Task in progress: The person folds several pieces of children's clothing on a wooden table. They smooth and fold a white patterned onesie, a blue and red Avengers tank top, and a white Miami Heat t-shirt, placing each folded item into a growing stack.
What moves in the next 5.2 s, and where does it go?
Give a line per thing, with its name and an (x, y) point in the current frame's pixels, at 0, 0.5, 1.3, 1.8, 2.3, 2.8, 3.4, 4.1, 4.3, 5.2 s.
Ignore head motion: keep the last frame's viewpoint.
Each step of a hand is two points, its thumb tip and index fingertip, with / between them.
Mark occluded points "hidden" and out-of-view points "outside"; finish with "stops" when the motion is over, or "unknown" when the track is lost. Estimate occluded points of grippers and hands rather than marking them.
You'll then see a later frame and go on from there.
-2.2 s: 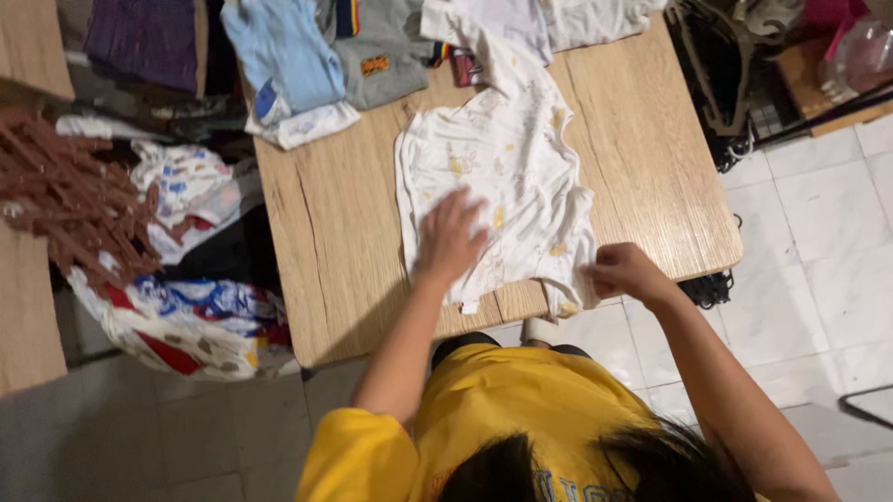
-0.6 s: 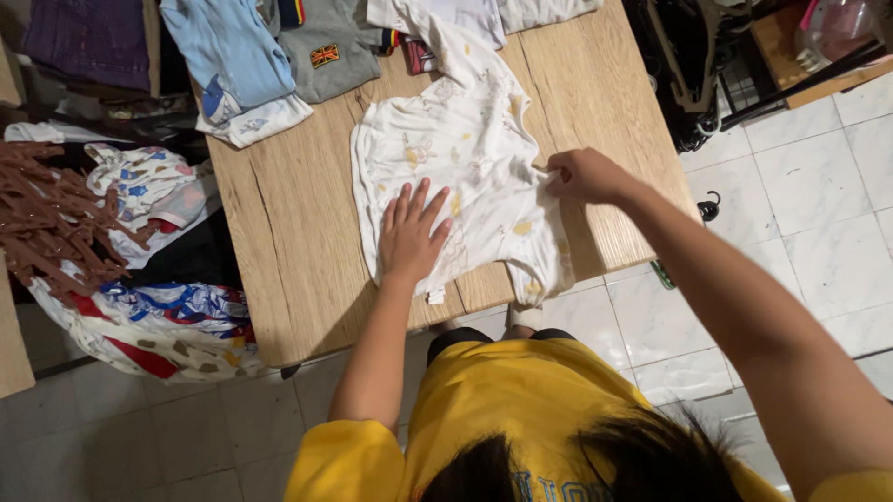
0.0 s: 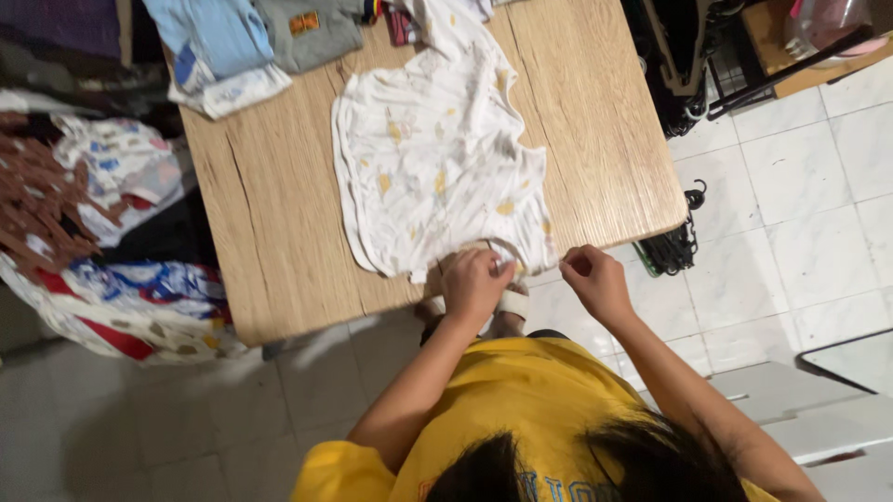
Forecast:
white patterned long-sleeve baby top: (440, 160) (430, 163) (422, 163) (407, 164) (407, 155) (413, 167) (420, 169) (432, 165) stops
left hand: (511, 264)/(498, 262) (505, 252)/(497, 250) (484, 254)/(487, 249) (488, 261)/(484, 258) (499, 285)/(495, 290) (522, 319)/(523, 297) (503, 311)/(499, 308) (478, 241)/(501, 229) (476, 236)/(501, 214) (400, 227)/(396, 224)
right hand: (563, 266)/(570, 265) (532, 290)/(535, 267) (541, 298)/(552, 284) (455, 239)/(453, 241) (445, 228)/(443, 228) (539, 274)/(556, 262) (536, 322)/(532, 309) (453, 304)/(453, 274) (491, 258)/(483, 224) (474, 192)/(483, 184)

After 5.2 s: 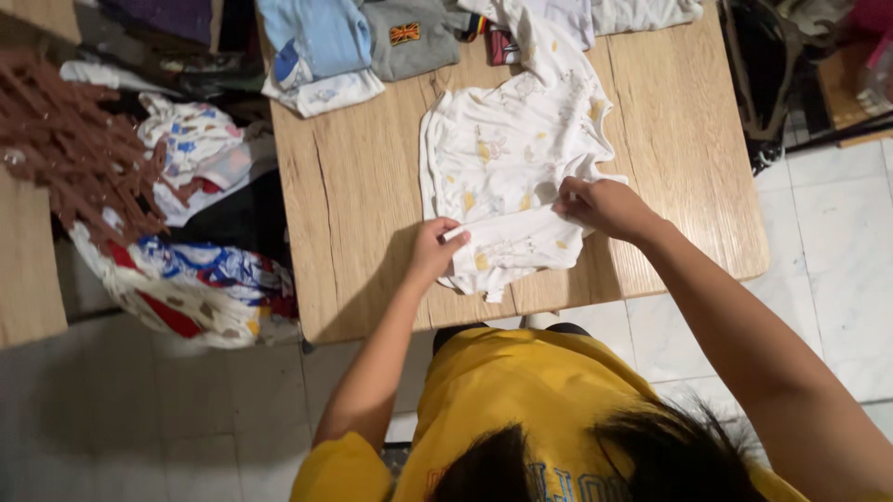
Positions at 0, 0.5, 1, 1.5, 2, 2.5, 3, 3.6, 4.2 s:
left hand: (470, 236)/(465, 232) (460, 233)/(452, 229) (459, 236)/(450, 222) (475, 248)/(467, 205) (480, 196)/(481, 178) (515, 136)/(519, 100) (495, 108)/(489, 81) (482, 7)/(467, 11) outside
right hand: (558, 209)/(566, 203) (617, 208)/(617, 209) (616, 202)/(618, 185) (572, 219)/(586, 188) (596, 208)/(624, 205) (606, 230)/(622, 239) (600, 115)/(620, 96) (570, 99)/(576, 91) outside

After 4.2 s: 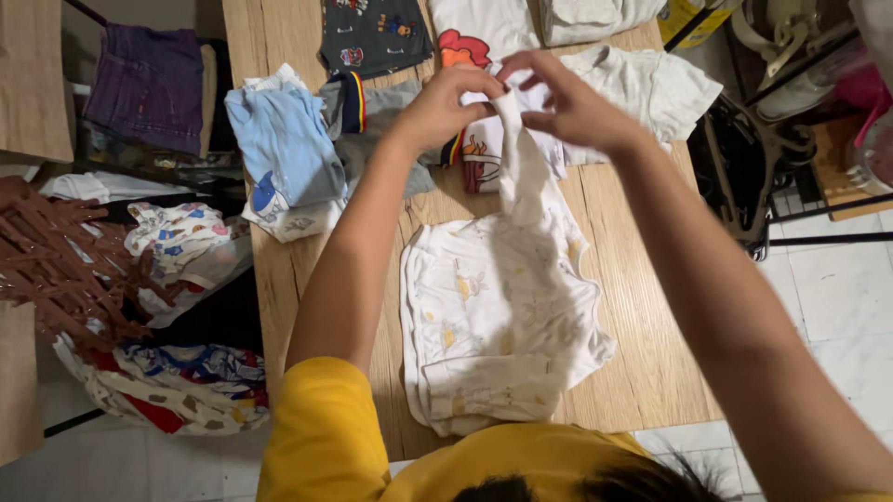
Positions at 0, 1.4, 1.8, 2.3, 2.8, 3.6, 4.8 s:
left hand: (493, 114)/(500, 100) (493, 113)/(470, 95) (503, 116)/(501, 98) (446, 160)/(446, 139) (456, 148)/(454, 135) (443, 278)/(433, 267) (454, 229)/(442, 216)
right hand: (525, 124)/(509, 78) (520, 95)/(507, 47) (513, 154)/(521, 109) (570, 212)/(575, 196) (553, 184)/(553, 188) (565, 257)/(560, 241) (532, 228)/(519, 191)

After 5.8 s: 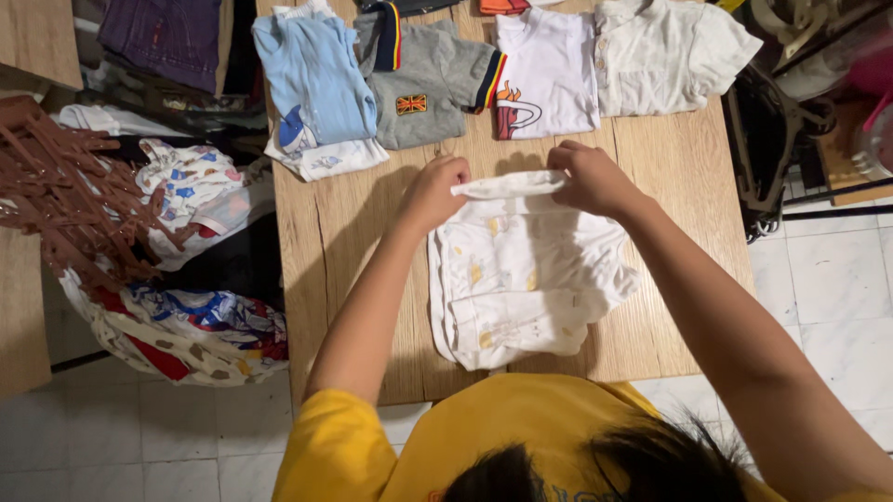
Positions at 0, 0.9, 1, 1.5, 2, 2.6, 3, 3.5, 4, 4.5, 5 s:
white patterned long-sleeve baby top: (527, 268) (531, 293) (532, 296) (522, 303) (530, 313) (509, 292) (504, 288) (526, 127) (513, 266) (507, 231) (511, 231)
left hand: (463, 195)/(461, 184) (490, 351)/(498, 345) (489, 354)/(497, 345) (488, 376)/(486, 359) (528, 295)/(513, 258) (480, 305)/(477, 299) (480, 269)/(482, 263) (481, 193)/(479, 164) (470, 323)/(512, 314) (474, 208)/(474, 216) (480, 206)/(483, 215)
right hand: (558, 195)/(552, 176) (587, 318)/(586, 306) (587, 325)/(582, 308) (590, 345)/(580, 318) (575, 339)/(576, 343) (563, 285)/(588, 276) (527, 280)/(534, 263) (562, 193)/(576, 153) (559, 317)/(542, 283) (549, 239)/(551, 234) (536, 243)/(548, 237)

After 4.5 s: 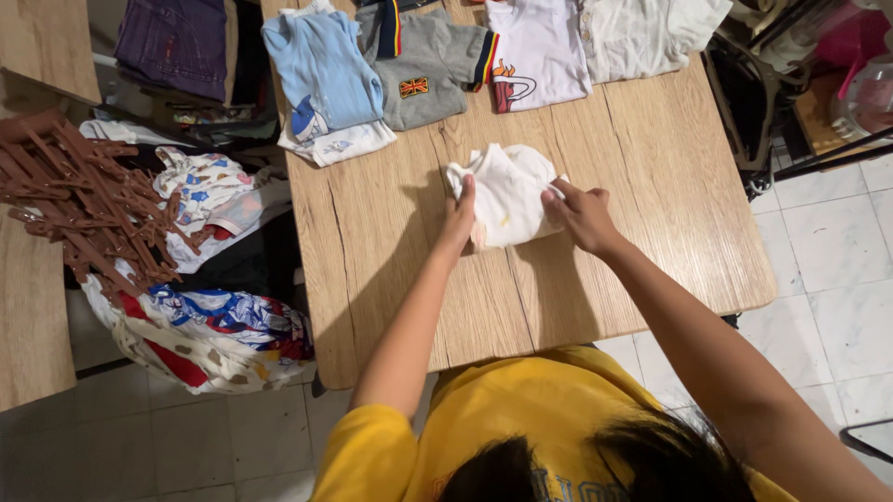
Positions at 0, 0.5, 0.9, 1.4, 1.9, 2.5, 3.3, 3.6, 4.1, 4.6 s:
white patterned long-sleeve baby top: (505, 195) (509, 194) (508, 201) (513, 200) (511, 204) (427, 184) (324, 81) (324, 80) (308, 110) (308, 110)
left hand: (473, 177)/(473, 193) (478, 177)/(482, 191) (471, 184)/(460, 179) (487, 228)/(478, 195) (493, 229)/(465, 216) (403, 203)/(386, 186) (318, 106)/(314, 102) (318, 104)/(314, 100) (280, 175)/(284, 173) (319, 309)/(320, 303)
right hand: (545, 195)/(547, 194) (533, 198)/(544, 197) (536, 197)/(547, 205) (536, 201)/(549, 204) (541, 218)/(563, 205) (463, 200)/(467, 167) (367, 77)/(372, 40) (359, 71)/(366, 39) (409, 138)/(434, 104) (417, 300)/(428, 270)

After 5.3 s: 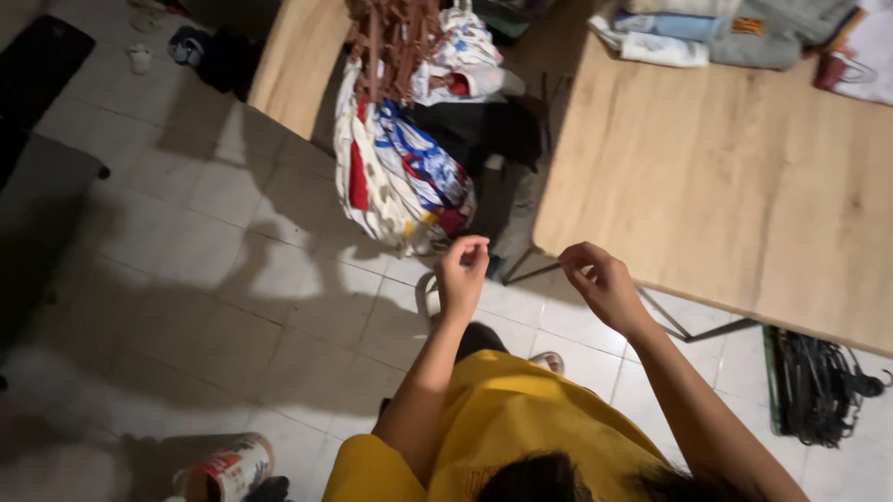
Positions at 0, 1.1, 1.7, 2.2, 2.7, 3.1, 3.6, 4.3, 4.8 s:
blue and red Spider-Man tank top: (423, 165) (433, 204) (412, 179) (407, 166) (560, 126) (801, 145) outside (868, 222) outside
brown plastic clip hanger: (391, 39) (418, 63) (416, 71) (406, 47) (377, 4) stops
left hand: (484, 247)/(484, 240) (398, 141)/(389, 142) (405, 150)/(391, 139) (411, 124)/(399, 118) (569, 109)/(586, 74) outside outside (845, 187)/(836, 166) outside
right hand: (568, 267)/(563, 259) (384, 179)/(387, 173) (377, 170)/(371, 169) (423, 155)/(412, 152) (609, 90)/(600, 95) outside outside outside outside

